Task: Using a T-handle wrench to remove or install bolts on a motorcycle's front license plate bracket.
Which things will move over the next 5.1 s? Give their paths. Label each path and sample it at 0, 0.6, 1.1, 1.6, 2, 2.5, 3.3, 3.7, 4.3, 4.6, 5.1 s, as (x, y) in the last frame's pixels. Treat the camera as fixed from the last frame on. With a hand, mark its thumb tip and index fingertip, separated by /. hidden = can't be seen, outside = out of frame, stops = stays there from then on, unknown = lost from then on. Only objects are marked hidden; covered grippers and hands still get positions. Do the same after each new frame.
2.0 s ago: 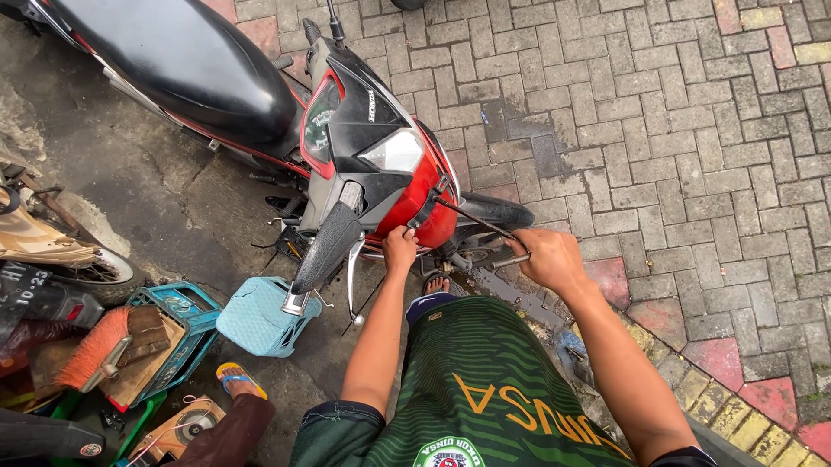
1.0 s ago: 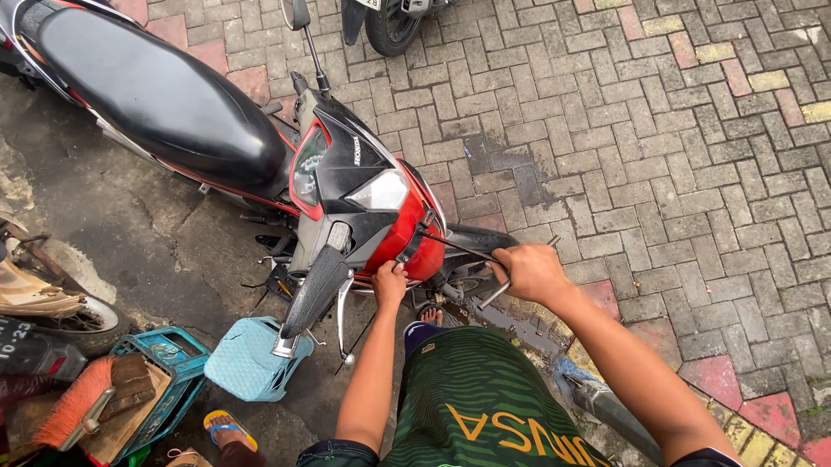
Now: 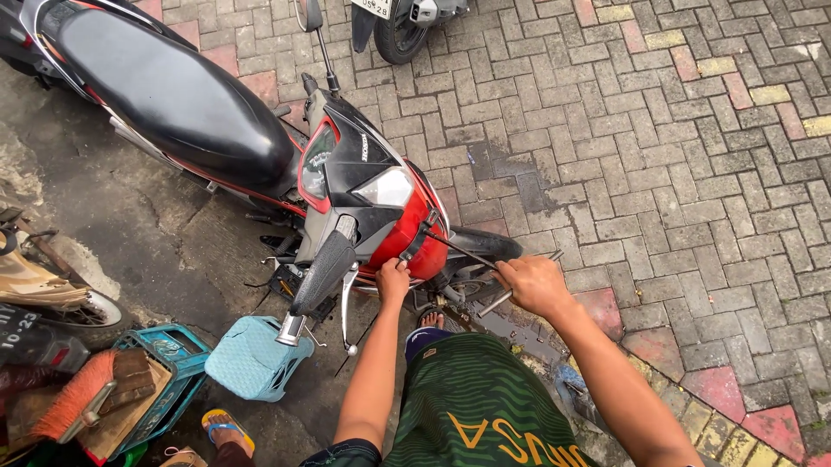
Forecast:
dark metal T-handle wrench: (476, 258) (512, 267) (521, 274) (553, 285) (530, 280) (501, 270) (488, 276) (489, 284) (492, 287) (487, 290) (488, 278)
left hand: (402, 263)/(399, 262) (426, 245)/(416, 229) (424, 216)/(423, 219) (437, 235)/(429, 233) (431, 262)/(427, 258) (415, 273)/(406, 259) (408, 261)/(402, 255) (410, 261)/(405, 258) (411, 273)/(408, 268) (402, 271)/(391, 268) (404, 265)/(397, 258)
right hand: (498, 273)/(501, 270) (547, 295)/(547, 293) (555, 305)/(556, 304) (583, 318)/(583, 316) (561, 308)/(561, 309) (534, 290)/(533, 289) (522, 295)/(518, 292) (522, 302)/(518, 299) (526, 305)/(526, 306) (518, 308)/(520, 303) (518, 299)/(521, 294)

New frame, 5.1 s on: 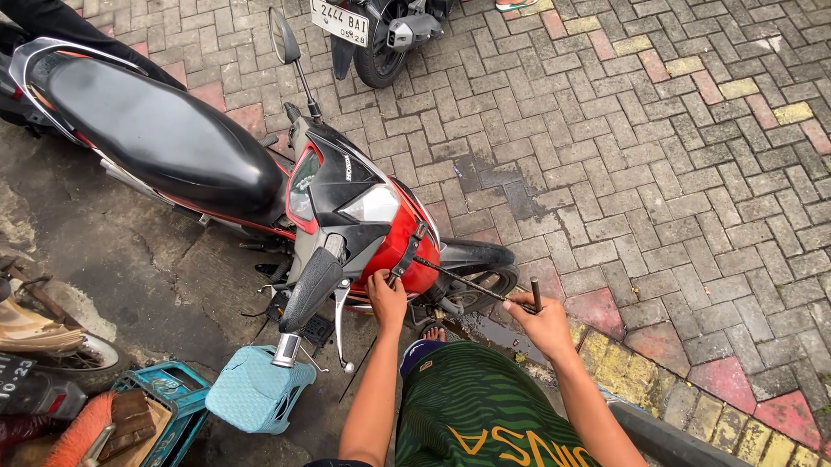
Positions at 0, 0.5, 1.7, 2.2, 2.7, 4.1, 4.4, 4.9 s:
dark metal T-handle wrench: (475, 285) (474, 289) (486, 298) (486, 298) (472, 301) (444, 291) stops
right hand: (506, 303)/(508, 299) (504, 307)/(507, 302) (517, 318)/(518, 312) (518, 318)/(519, 313) (506, 316)/(505, 312) (478, 302)/(474, 299) (473, 300)/(470, 299) (470, 300)/(469, 300)

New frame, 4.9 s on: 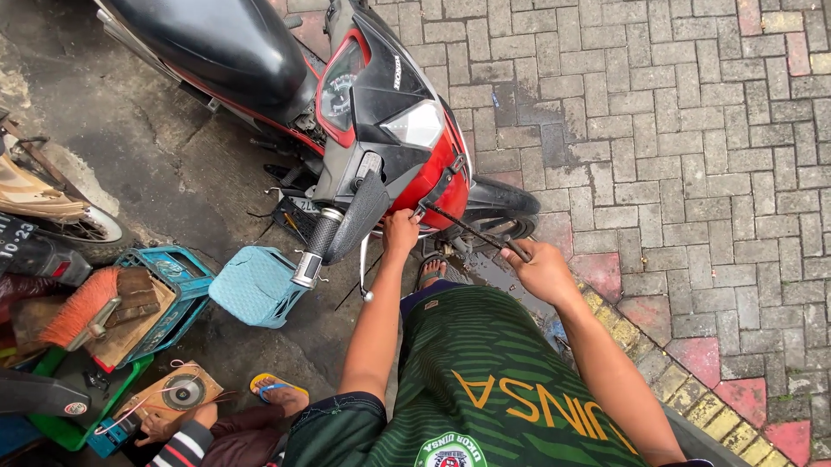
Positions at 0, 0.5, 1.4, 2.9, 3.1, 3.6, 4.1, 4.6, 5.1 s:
dark metal T-handle wrench: (476, 233) (482, 242) (511, 238) (506, 211) (505, 207) (506, 200) (508, 207) (560, 252) (566, 288)
left hand: (416, 218)/(413, 214) (417, 218)/(413, 214) (432, 234)/(426, 234) (434, 190)/(448, 171) (433, 190)/(448, 171) (434, 190)/(448, 171) (443, 197)/(449, 172) (438, 192)/(433, 185) (457, 244)/(452, 232)
right hand: (506, 250)/(503, 250) (511, 263)/(509, 259) (543, 264)/(539, 261) (535, 236)/(537, 230) (535, 231)/(535, 226) (535, 223)/(532, 218) (536, 228)/(534, 223) (580, 283)/(580, 279) (597, 315)/(594, 310)

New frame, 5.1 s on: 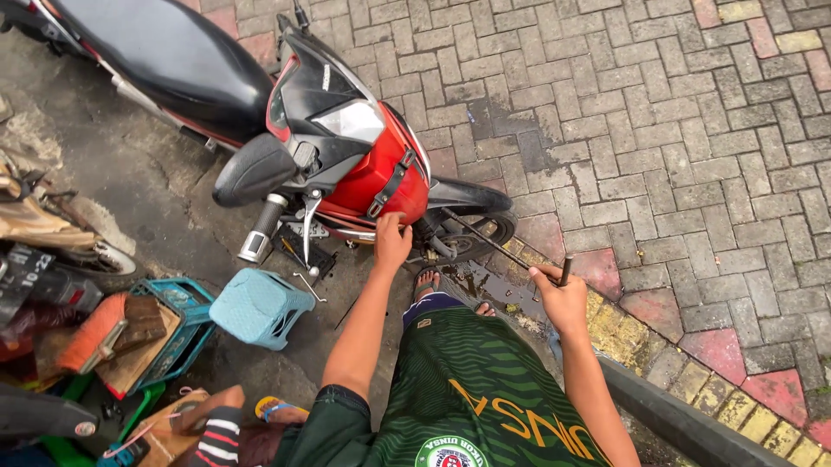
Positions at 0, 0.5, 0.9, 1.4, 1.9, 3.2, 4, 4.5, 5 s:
dark metal T-handle wrench: (503, 250) (448, 300) (395, 325) (305, 348) (285, 345) (245, 328) (201, 320) (197, 319) (220, 301)
left hand: (410, 228)/(405, 217) (386, 297)/(404, 298) (348, 299)/(361, 297) (263, 335)/(276, 330) (244, 342)/(257, 335) (207, 323)/(225, 315) (200, 307)/(210, 304) (197, 305)/(205, 305) (219, 282)/(228, 282)
right hand: (533, 272)/(532, 269) (480, 303)/(475, 300) (431, 349)/(415, 330) (338, 364)/(327, 347) (323, 383)/(304, 338) (282, 337)/(270, 323) (182, 330)/(176, 324) (189, 328)/(175, 325) (215, 314)/(200, 302)

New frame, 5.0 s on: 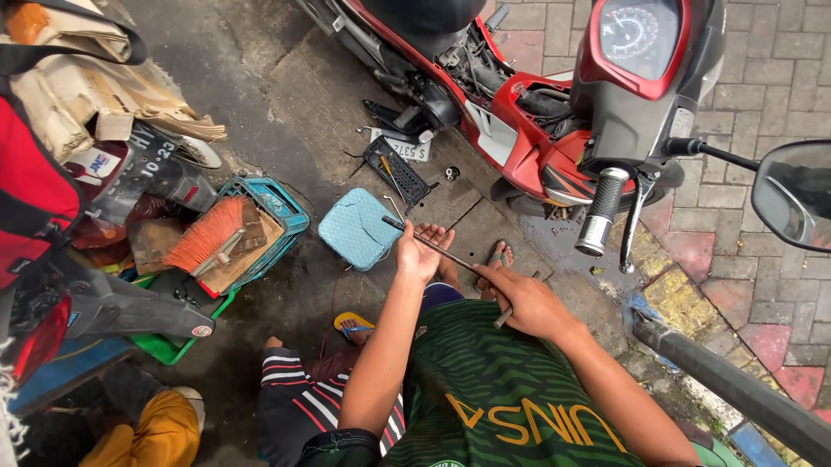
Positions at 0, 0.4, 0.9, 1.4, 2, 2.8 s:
dark metal T-handle wrench: (449, 256) (467, 255) (450, 258) (429, 257) (423, 247) (431, 227)
left hand: (407, 220)/(426, 226) (408, 217)/(420, 212) (381, 217)/(379, 204) (361, 212)/(353, 208) (336, 204)/(342, 217) (350, 202)/(353, 198)
right hand: (498, 288)/(474, 268) (506, 283)/(492, 264) (486, 281)/(474, 264) (457, 284)/(450, 266) (469, 260)/(452, 252) (472, 255)/(458, 235)

